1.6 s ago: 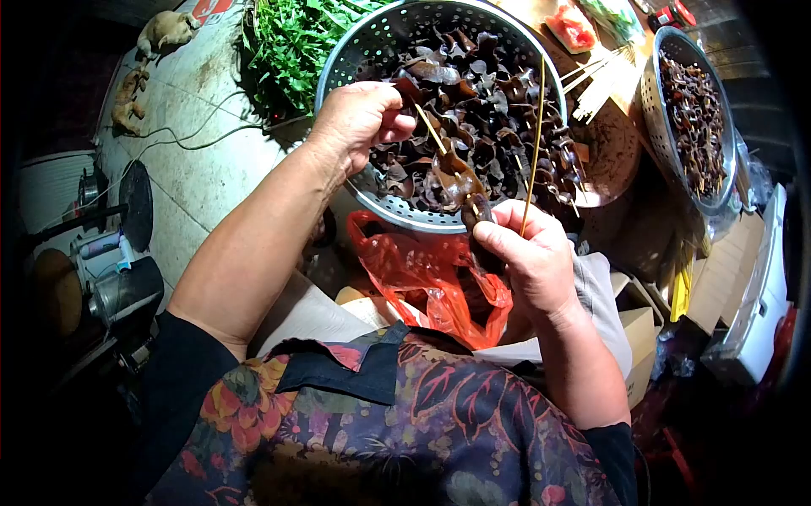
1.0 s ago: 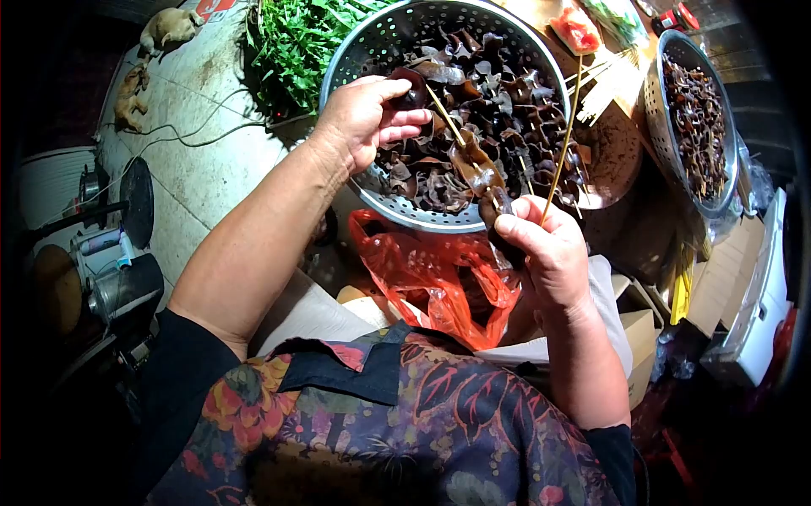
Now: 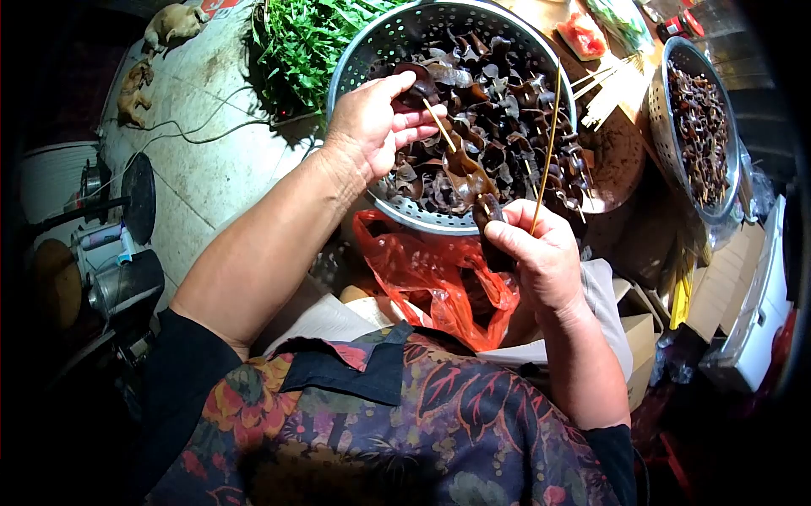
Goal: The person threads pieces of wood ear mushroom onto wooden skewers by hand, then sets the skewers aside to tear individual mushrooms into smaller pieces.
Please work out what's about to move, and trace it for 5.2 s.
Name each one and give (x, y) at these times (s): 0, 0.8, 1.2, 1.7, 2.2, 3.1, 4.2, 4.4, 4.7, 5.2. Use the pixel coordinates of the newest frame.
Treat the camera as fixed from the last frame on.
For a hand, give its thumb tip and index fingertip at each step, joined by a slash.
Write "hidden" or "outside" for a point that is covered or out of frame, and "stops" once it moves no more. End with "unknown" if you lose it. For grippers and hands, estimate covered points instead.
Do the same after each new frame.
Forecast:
wooden skewer loaded with mushrooms: (469, 176) (467, 171) (472, 171) (477, 170) (520, 156) (476, 165) (466, 173) stops
thin wooden skewer: (551, 149) (552, 149) (554, 144) (556, 147) (600, 143) (569, 146) (552, 150) (550, 153) (548, 155) (564, 153)
dark round wood ear mushroom piece: (416, 83) (425, 95) (439, 103) (454, 111) (499, 89) (447, 113) (438, 118) (436, 120) (442, 119) (443, 116)
small brown wood ear mushroom piece: hidden hidden hidden hidden (429, 125) (419, 72) (422, 84) (420, 86) (431, 86) (425, 73)
left hand: (411, 74)/(420, 82) (415, 88)/(426, 88) (432, 95)/(440, 93) (445, 109)/(453, 112) (428, 125)/(420, 118) (420, 77)/(426, 74) (411, 70)/(419, 77) (408, 69)/(421, 77) (418, 79)/(434, 85) (408, 70)/(431, 68)
right hand: (493, 224)/(501, 231) (493, 227)/(504, 230) (491, 224)/(500, 229) (499, 217)/(505, 225) (538, 201)/(537, 202) (505, 225)/(512, 228) (491, 233)/(495, 236) stops

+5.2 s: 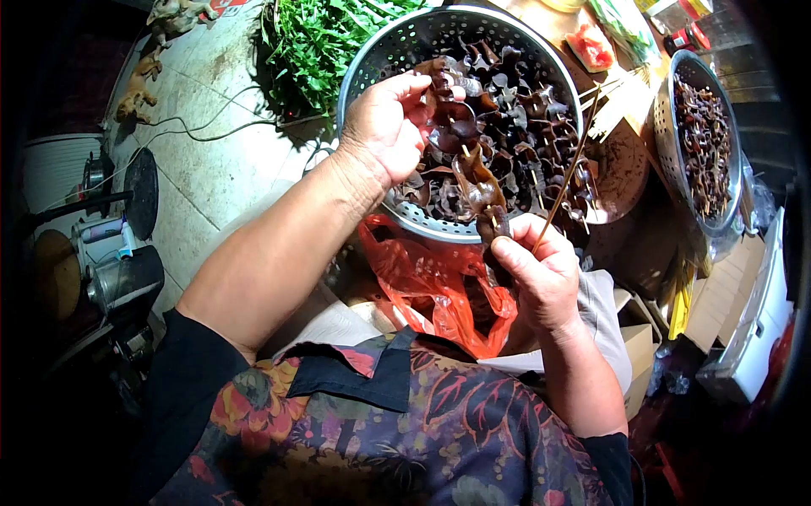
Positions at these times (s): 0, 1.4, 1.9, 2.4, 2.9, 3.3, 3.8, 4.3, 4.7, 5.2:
wooden skewer loaded with mushrooms: (478, 181) (475, 186) (485, 181) (485, 179) (491, 169) (490, 169) (490, 168) (496, 161) (468, 168) (480, 175)
thin wooden skewer: (573, 167) (567, 170) (571, 169) (572, 166) (573, 159) (571, 156) (563, 159) (572, 153) (539, 158) (547, 162)
dark round wood ear mushroom piece: (455, 125) (451, 134) (464, 130) (465, 130) (476, 122) (478, 135) (477, 137) (486, 123) (458, 143) (470, 148)
small brown wood ear mushroom piece: (437, 81) (433, 100) (445, 91) (439, 90) (460, 87) (458, 90) (463, 93) (469, 78) (438, 94) (449, 104)
left hand: (421, 77)/(443, 76) (431, 77)/(436, 80) (442, 82)/(453, 78) (448, 95)/(447, 76) (466, 111)/(470, 118) (473, 130)/(479, 132) (496, 173)/(497, 163) (484, 125)/(488, 116) (442, 87)/(446, 94) (452, 99)/(455, 104)
right hand: (500, 243)/(502, 241) (499, 248)/(504, 244) (507, 240)/(511, 241) (504, 238)/(509, 239) (509, 230)/(510, 235) (508, 225)/(504, 225) (504, 221)/(504, 224) (508, 218)/(507, 219) (491, 230)/(493, 230) (500, 232)/(500, 233)

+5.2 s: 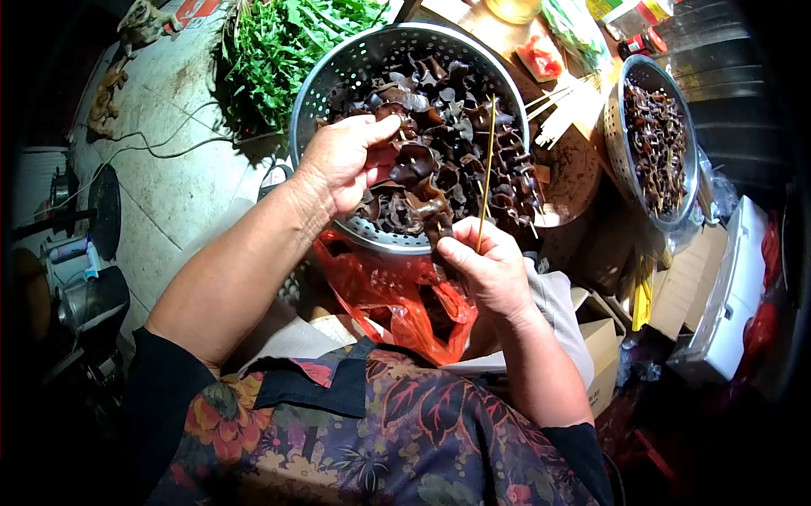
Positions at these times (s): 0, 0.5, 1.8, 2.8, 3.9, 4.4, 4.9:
wooden skewer loaded with mushrooms: (423, 190) (518, 182) (527, 185) stops
thin wooden skewer: (488, 173) (538, 162) (434, 174) (428, 181) (412, 157) (419, 146) (419, 179)
small dark wood ear mushroom piece: hidden hidden (397, 119) (399, 123) (389, 120) (449, 214) hidden
left hand: (397, 117)/(400, 122) (386, 118)/(383, 116) (386, 110)/(391, 109) (394, 129)/(395, 114) (381, 113)/(384, 117) (436, 211)/(442, 211) (327, 90)/(334, 88)
right hand: (444, 242)/(445, 243) (525, 194)/(529, 199) (460, 227)/(447, 228) (456, 232)/(443, 231) (456, 233)/(445, 230) (453, 230)/(452, 204) (472, 259)/(461, 242)

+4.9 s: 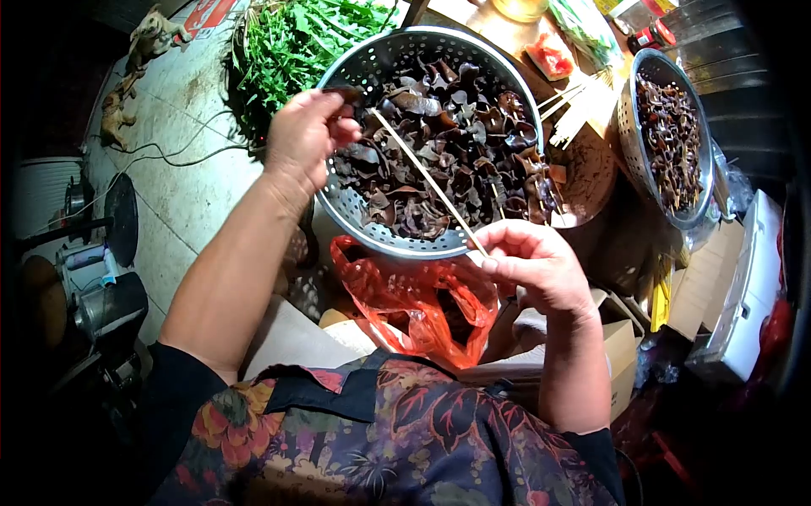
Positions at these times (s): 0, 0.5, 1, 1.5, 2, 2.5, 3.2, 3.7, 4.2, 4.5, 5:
thin wooden skewer: (432, 185) (459, 148) (454, 151) (425, 167) (416, 175) (416, 175) (420, 177) (417, 187) (421, 189) (415, 188) (425, 170)
curled brown wood ear mushroom piece: hidden hidden (410, 133) (367, 95) (361, 86) (372, 90) (392, 112) (377, 106) (388, 115) (383, 119) (410, 140)
left hand: (337, 98)/(344, 96) (403, 196)/(403, 184) (391, 122)/(398, 121) (371, 104)/(362, 79) (365, 104)/(355, 68) (366, 93)/(359, 75) (378, 107)/(386, 98) (367, 100)/(359, 75) (372, 106)/(373, 88) (360, 97)/(365, 88) (401, 122)/(409, 115)
right hand: (486, 264)/(475, 247) (498, 241)/(486, 220) (496, 244)/(486, 227) (482, 266)/(470, 247) (473, 270)/(464, 253) (463, 269)/(458, 253) (457, 269)/(454, 253) (461, 279)/(452, 261) (457, 278)/(450, 261) (456, 278)/(448, 263) (461, 261)/(457, 241)

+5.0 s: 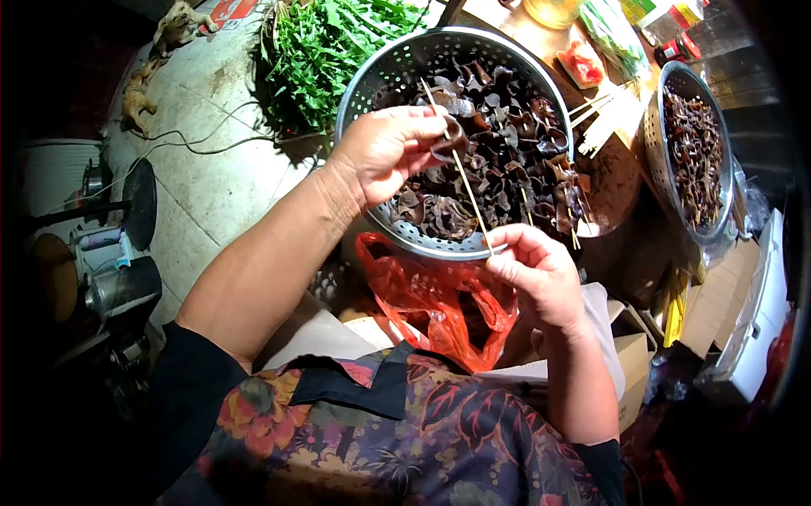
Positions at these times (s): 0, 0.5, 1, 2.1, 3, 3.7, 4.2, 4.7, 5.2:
thin wooden skewer: (461, 170) (470, 146) (466, 151) (495, 161) (470, 179) (467, 186) (467, 189) (463, 188) (471, 190)
curled brown wood ear mushroom piece: (447, 139) (493, 213) (483, 222) (522, 229) (504, 249) (494, 247) (491, 249) (489, 249) (497, 249)
large wavy wood ear mushroom piece: hidden hidden hidden hidden (424, 101) (427, 107) (430, 141) (428, 122) (446, 129)
left hand: (439, 120)/(447, 114) (490, 209)/(492, 194) (483, 184)/(483, 175) (433, 158)/(436, 154) (424, 108)/(420, 87) (430, 116)/(421, 98) (439, 123)/(444, 126) (417, 108)/(414, 94) (437, 114)/(441, 99)
right hand: (493, 263)/(489, 243) (498, 233)/(498, 224) (491, 243)/(489, 237) (524, 235)/(518, 226) (511, 259)/(504, 250) (494, 256)/(488, 248) stops

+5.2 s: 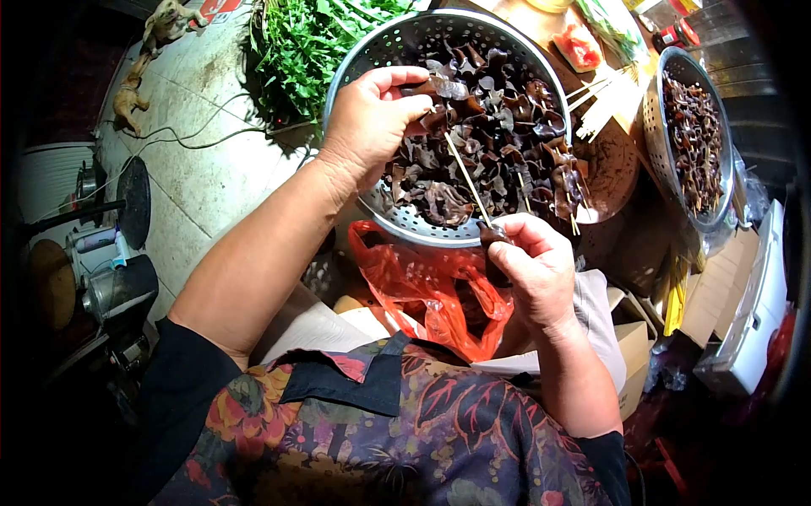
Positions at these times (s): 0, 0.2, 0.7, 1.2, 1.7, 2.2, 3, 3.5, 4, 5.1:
thin wooden skewer: (465, 173) (463, 174) (465, 174) (459, 179) (463, 176) (460, 178) (464, 167) (462, 159) (470, 160) (532, 138)
large wavy wood ear mushroom piece: (437, 111) (430, 114) (436, 124) (427, 125) (433, 127) (431, 130) (471, 199) (469, 175) (473, 174) (533, 160)
left hand: (427, 95)/(432, 80) (416, 87)/(424, 83) (416, 100)/(419, 94) (411, 95)/(399, 75) (422, 101)/(425, 87) (417, 97)/(423, 97) (474, 178)/(475, 172) (457, 139)/(456, 128) (490, 207)/(489, 177) (467, 121)/(463, 113)
right hand: (495, 245)/(489, 237) (494, 245)/(488, 237) (495, 242)/(491, 232) (492, 248)/(487, 235) (497, 252)/(492, 239) (497, 254)/(491, 242) (494, 240)/(490, 228) (494, 236)/(489, 227) (494, 232)/(497, 206) (539, 205)/(536, 215)

